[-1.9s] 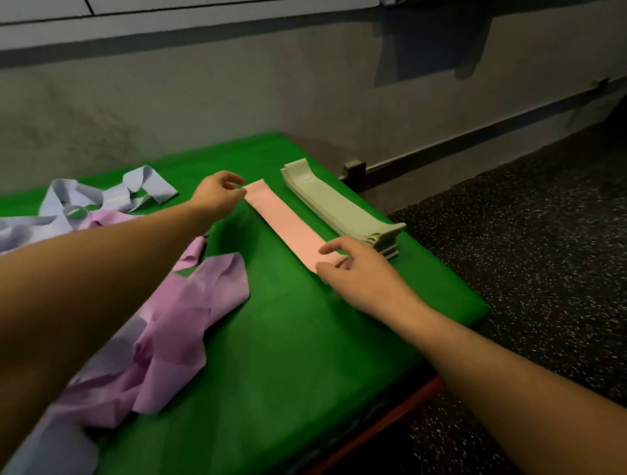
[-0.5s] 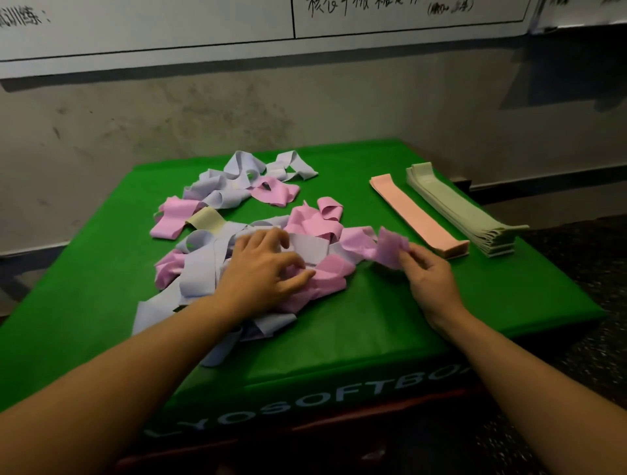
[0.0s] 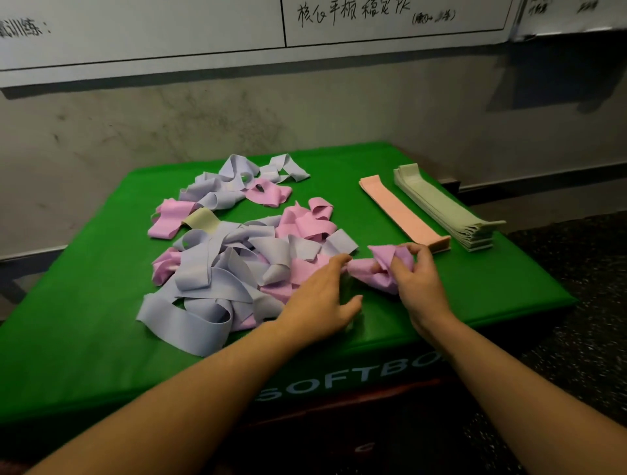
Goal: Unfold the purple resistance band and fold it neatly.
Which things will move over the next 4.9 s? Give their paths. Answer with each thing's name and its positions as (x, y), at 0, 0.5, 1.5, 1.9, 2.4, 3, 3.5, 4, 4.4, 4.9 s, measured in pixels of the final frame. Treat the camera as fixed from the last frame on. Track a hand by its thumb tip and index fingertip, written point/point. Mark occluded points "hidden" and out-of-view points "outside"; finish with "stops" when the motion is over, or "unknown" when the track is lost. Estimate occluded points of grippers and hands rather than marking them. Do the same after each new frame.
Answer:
purple resistance band: (380, 267) (366, 298) (394, 423) (387, 474) outside outside outside outside outside hidden
left hand: (362, 298)/(351, 256) (358, 299)/(362, 284) (342, 326)/(365, 316) (354, 333)/(366, 299) (313, 323)/(342, 339) (356, 426)/(376, 426) outside/(380, 442) (282, 379)/(309, 386) (278, 355)/(324, 391) (320, 386)/(356, 459)
right hand: (389, 258)/(395, 250) (358, 283)/(364, 288) (359, 330)/(346, 295) (382, 317)/(370, 300) (410, 317)/(404, 293) (518, 337)/(497, 395) (549, 309)/(618, 385) (532, 413)/(553, 414) outside/(433, 432) (385, 365)/(376, 342)

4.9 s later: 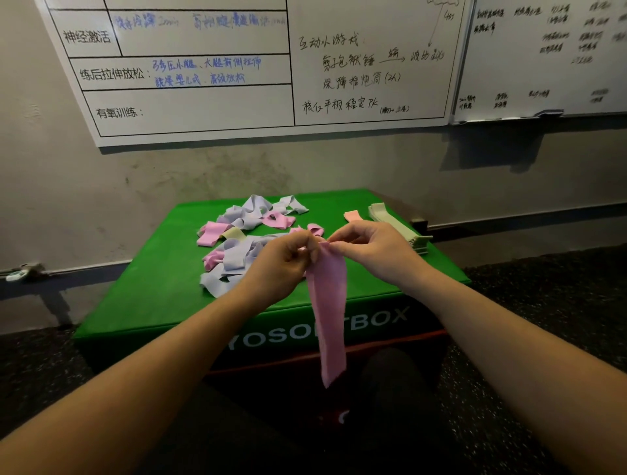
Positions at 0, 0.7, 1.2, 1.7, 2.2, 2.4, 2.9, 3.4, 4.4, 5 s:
purple resistance band: (329, 306) (321, 257) (340, 236) (356, 252) (355, 259) stops
purple resistance band: (304, 237) (304, 237) (304, 237) (304, 237) (304, 237) (304, 237) (304, 237) (299, 225) (298, 201) (287, 214)
left hand: (308, 254)/(317, 258) (319, 225)/(327, 218) (329, 210)/(332, 206) (343, 232)/(344, 226) (331, 222)/(334, 218) (322, 227)/(324, 224) (304, 249)/(304, 247) (302, 248)/(302, 247) (285, 197)/(292, 197) (285, 202)/(289, 211)
right hand: (329, 246)/(328, 243) (321, 232)/(327, 216) (353, 270)/(352, 260) (362, 263)/(359, 254) (357, 255)/(357, 252) (348, 254)/(344, 252) (319, 236)/(312, 234) (308, 219)/(312, 224) (315, 191)/(315, 190) (318, 209)/(311, 209)

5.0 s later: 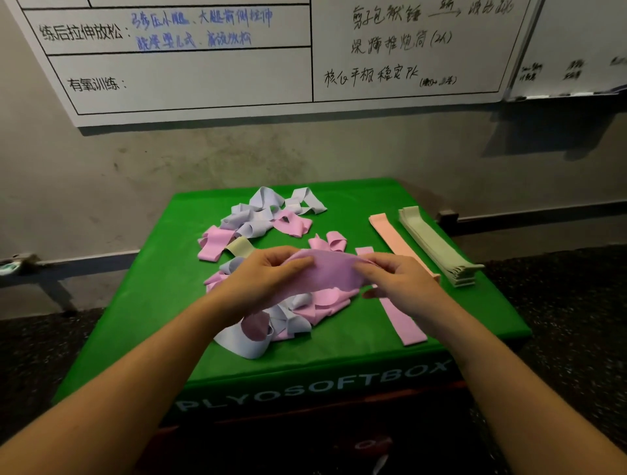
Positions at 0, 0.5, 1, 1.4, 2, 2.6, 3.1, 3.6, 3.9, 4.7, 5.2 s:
purple resistance band: (313, 274) (321, 291) (317, 295) (320, 300) (350, 311) (350, 321) (361, 335) (347, 325) (353, 341) (369, 353) (391, 333)
left hand: (311, 257)/(317, 270) (306, 274)/(305, 282) (305, 263)/(306, 269) (292, 275)/(294, 280) (304, 288)/(304, 285) (359, 285)/(353, 285) (362, 299)/(362, 291) (357, 288)/(353, 275) (357, 296)/(351, 280) (368, 294)/(367, 298) (386, 299)/(389, 293)
right hand: (356, 265)/(345, 264) (362, 282)/(359, 283) (367, 293)/(358, 298) (375, 306)/(368, 299) (382, 281)/(376, 278) (360, 281)/(355, 278) (363, 293)/(360, 286) (381, 305)/(376, 281) (382, 304)/(376, 294) (400, 303)/(390, 296) (406, 290)/(401, 284)

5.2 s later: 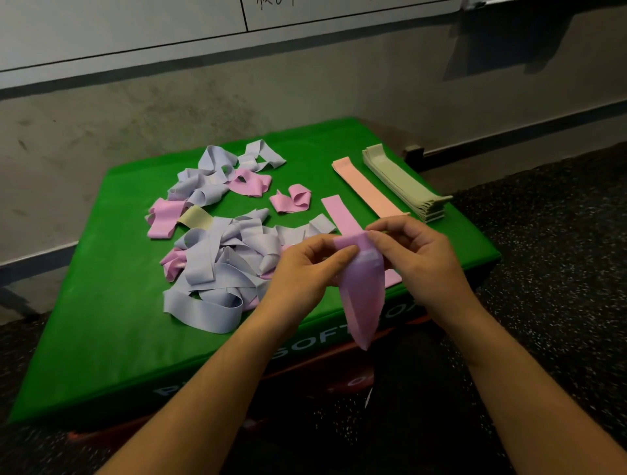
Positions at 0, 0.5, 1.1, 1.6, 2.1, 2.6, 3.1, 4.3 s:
purple resistance band: (361, 284) (358, 237) (359, 211) (363, 236) (363, 237) (348, 229) stops
purple resistance band: hidden (300, 260) (300, 260) (300, 260) (300, 260) (300, 260) (300, 260) (312, 277)
left hand: (352, 249)/(355, 242) (340, 181)/(344, 184) (325, 163)/(326, 163) (333, 198)/(331, 195) (329, 201)/(326, 198) (322, 198)/(319, 194) (271, 248)/(271, 242) (270, 285)/(263, 275)
right hand: (372, 236)/(366, 230) (363, 259)/(358, 259) (383, 256)/(390, 241) (384, 284)/(379, 275) (393, 277)/(389, 277) (391, 271)/(388, 269) (372, 268)/(366, 267) (316, 243)/(324, 246)

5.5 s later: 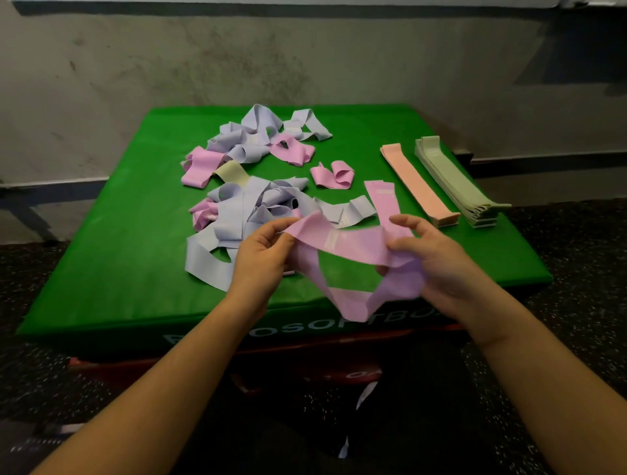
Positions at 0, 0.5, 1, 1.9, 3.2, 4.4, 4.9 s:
purple resistance band: (353, 260) (313, 274) (319, 279) (339, 279) (405, 226) (403, 236) (403, 234)
left hand: (296, 227)/(304, 220) (307, 226)/(321, 219) (305, 230)/(321, 219) (332, 238)/(344, 220) (378, 164)/(377, 160) (384, 193)/(383, 180) (382, 186)/(382, 177)
right hand: (384, 245)/(384, 223) (332, 239)/(335, 237) (329, 239)/(345, 229) (350, 217)/(350, 220) (433, 265)/(441, 246) (412, 285)/(407, 279) (430, 277)/(427, 275)

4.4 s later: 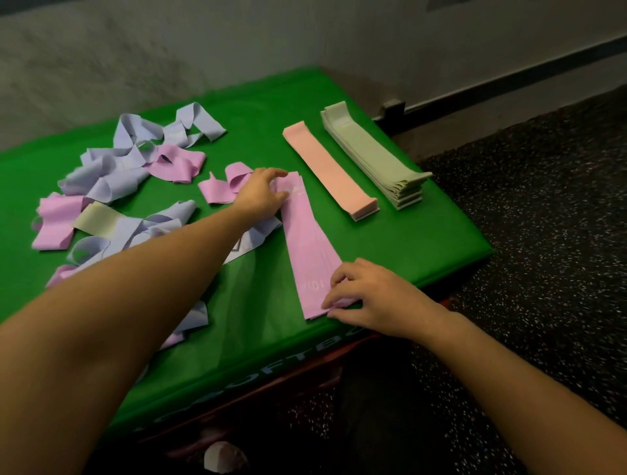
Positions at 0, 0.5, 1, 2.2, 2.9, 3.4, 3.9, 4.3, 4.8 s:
purple resistance band: (315, 245) (315, 242) (312, 244) (322, 260) stops
purple resistance band: (223, 185) (223, 185) (223, 185) (224, 187) (176, 177) (129, 234) (128, 360) (140, 462) outside
left hand: (288, 192)/(286, 175) (285, 184)/(285, 171) (274, 183)/(275, 173) (205, 219)/(206, 220) (180, 193)/(167, 171) (129, 180)/(115, 162) (106, 307)/(71, 317) (122, 393)/(70, 369) (127, 437)/(96, 371)
right hand: (325, 314)/(321, 306) (344, 299)/(342, 296) (344, 309)/(340, 295) (231, 183)/(235, 168) (185, 136)/(187, 136) (150, 187)/(120, 174) (125, 265)/(128, 250) (133, 343)/(101, 351) (135, 406)/(60, 467)

